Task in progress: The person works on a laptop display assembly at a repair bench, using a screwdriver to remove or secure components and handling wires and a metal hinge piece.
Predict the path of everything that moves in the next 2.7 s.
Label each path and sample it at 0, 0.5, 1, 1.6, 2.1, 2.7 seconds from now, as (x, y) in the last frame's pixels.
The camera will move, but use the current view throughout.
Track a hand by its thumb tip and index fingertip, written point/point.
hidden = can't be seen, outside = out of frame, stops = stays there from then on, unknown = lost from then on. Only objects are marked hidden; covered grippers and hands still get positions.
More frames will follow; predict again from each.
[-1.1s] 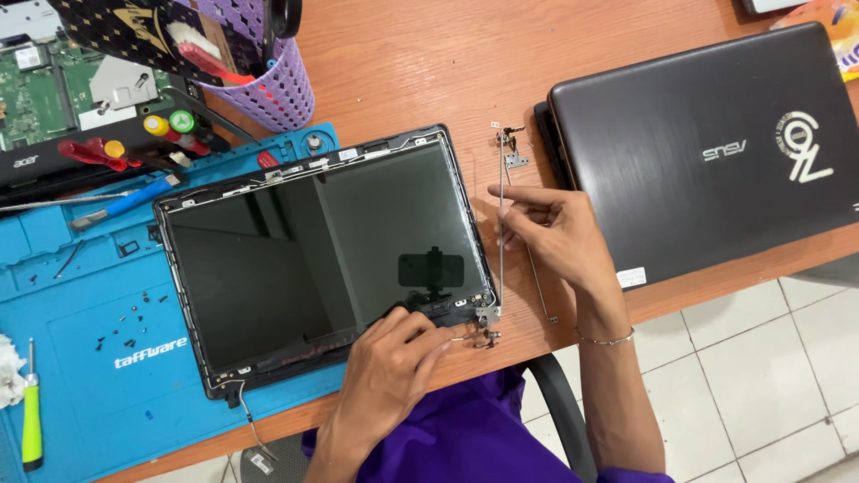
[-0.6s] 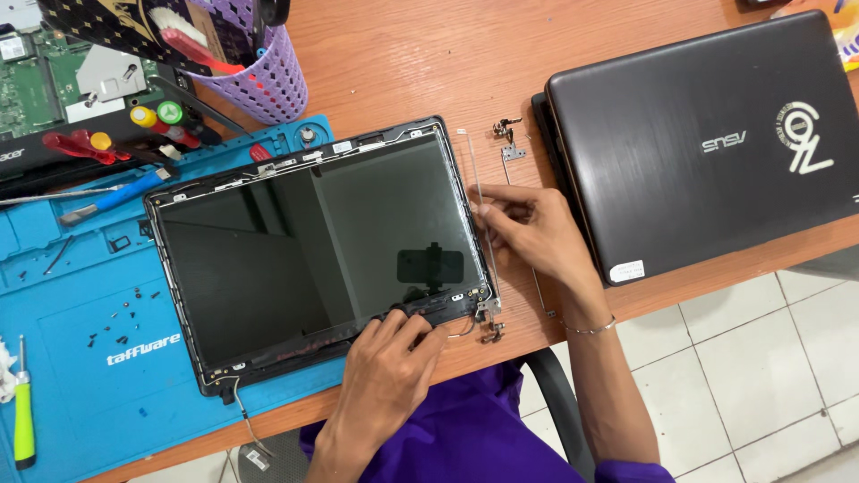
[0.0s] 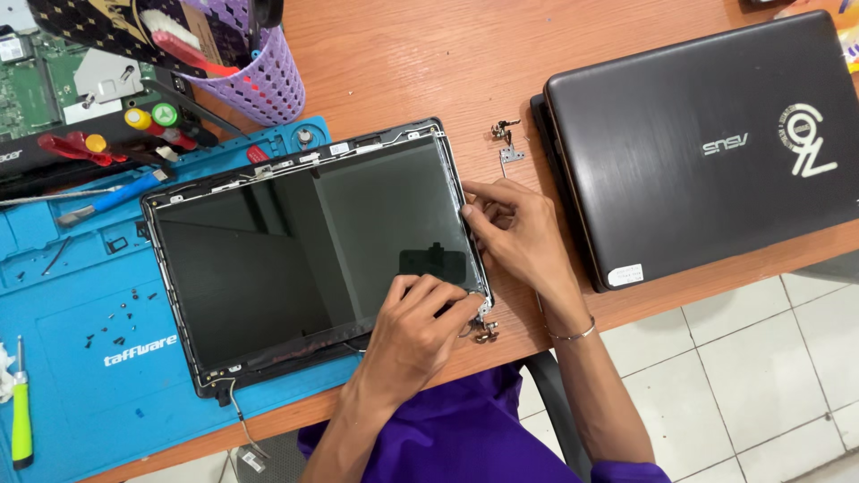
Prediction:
metal laptop hinge with long bracket: (471, 255) (476, 252) (477, 257) (480, 254) (472, 236) (448, 236)
left hand: (462, 315)/(476, 299) (470, 317)/(473, 302) (473, 312)/(474, 299) (478, 307)/(474, 295) (492, 292)/(489, 294) (494, 291)/(484, 290)
right hand: (466, 211)/(463, 184) (478, 254)/(471, 217) (497, 335)/(500, 329) (497, 316)/(494, 330) (495, 318)/(490, 317) (504, 309)/(504, 328)

